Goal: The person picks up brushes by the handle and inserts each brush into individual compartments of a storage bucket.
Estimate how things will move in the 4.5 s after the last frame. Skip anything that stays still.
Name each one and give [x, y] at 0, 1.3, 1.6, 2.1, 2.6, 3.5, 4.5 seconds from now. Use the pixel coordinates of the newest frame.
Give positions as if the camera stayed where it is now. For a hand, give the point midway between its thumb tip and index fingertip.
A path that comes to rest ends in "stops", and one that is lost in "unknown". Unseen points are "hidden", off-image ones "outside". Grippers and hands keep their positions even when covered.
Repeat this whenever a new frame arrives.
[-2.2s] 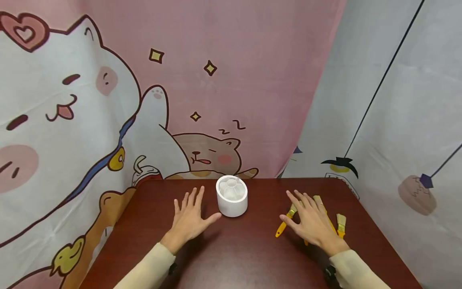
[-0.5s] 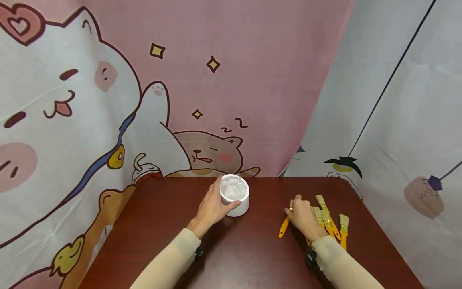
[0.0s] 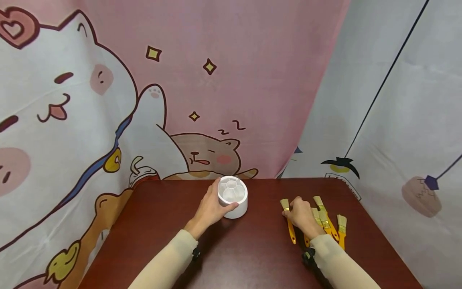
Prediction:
white round compartment bucket: [232, 197] [242, 209] stops
yellow-handled paintbrush: [289, 220] [288, 219] [288, 216] [283, 204] [276, 200] [255, 196] [249, 209]
left hand: [234, 191] [244, 202] stops
right hand: [293, 210] [291, 211] [290, 209] [286, 199] [278, 195] [259, 194] [254, 211]

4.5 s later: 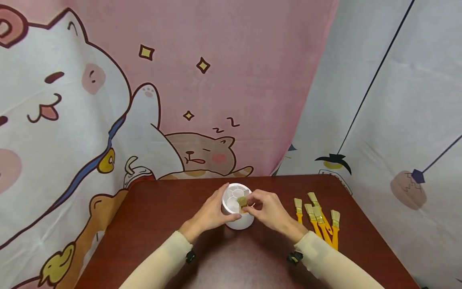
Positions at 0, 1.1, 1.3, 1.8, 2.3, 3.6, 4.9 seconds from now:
yellow-handled paintbrush: [244, 206] [241, 211] [224, 200] stops
right hand: [249, 208] [251, 210] [258, 209] [282, 199] [301, 201] [306, 214] [301, 210]

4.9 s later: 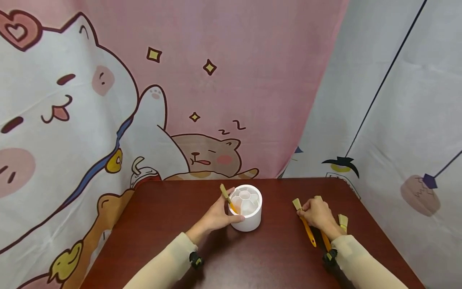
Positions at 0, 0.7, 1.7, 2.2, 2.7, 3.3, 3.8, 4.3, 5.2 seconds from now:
yellow-handled paintbrush: [304, 221] [298, 214] [287, 206] [280, 199] [272, 199] [261, 197] [252, 199] [250, 203] [245, 210]
right hand: [307, 213] [299, 206] [288, 198] [282, 193] [273, 193] [264, 192] [257, 196] [255, 203] [252, 211]

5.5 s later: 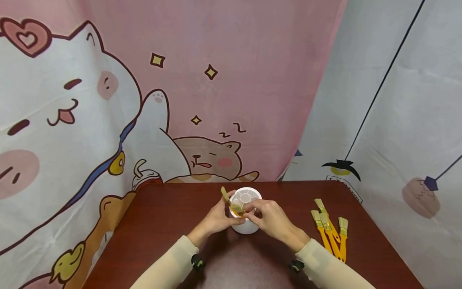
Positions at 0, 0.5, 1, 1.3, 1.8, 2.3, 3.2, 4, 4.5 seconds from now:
right hand: [249, 215] [250, 214] [259, 213] [266, 212] [280, 210] [289, 211] [318, 210] [327, 227] [323, 226]

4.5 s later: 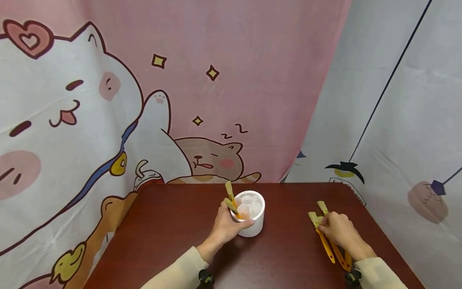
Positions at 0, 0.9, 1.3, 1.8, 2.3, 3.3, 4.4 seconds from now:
yellow-handled paintbrush: [321, 236] [319, 235] [317, 234] [315, 233] [308, 226] [288, 210] [264, 198]
right hand: [325, 229] [319, 227] [317, 228] [315, 227] [307, 219] [290, 203] [268, 195]

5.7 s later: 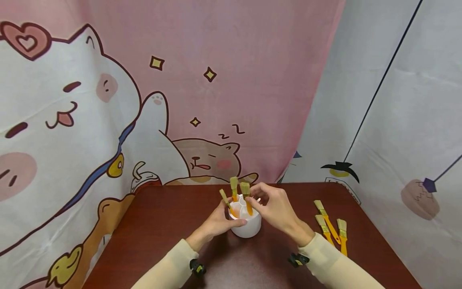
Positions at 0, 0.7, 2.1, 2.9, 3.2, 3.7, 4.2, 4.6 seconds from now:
yellow-handled paintbrush: [248, 199] [247, 206] [242, 214] stops
right hand: [253, 198] [252, 205] [251, 215] [261, 211] [272, 209] [291, 209] [312, 210] [324, 217]

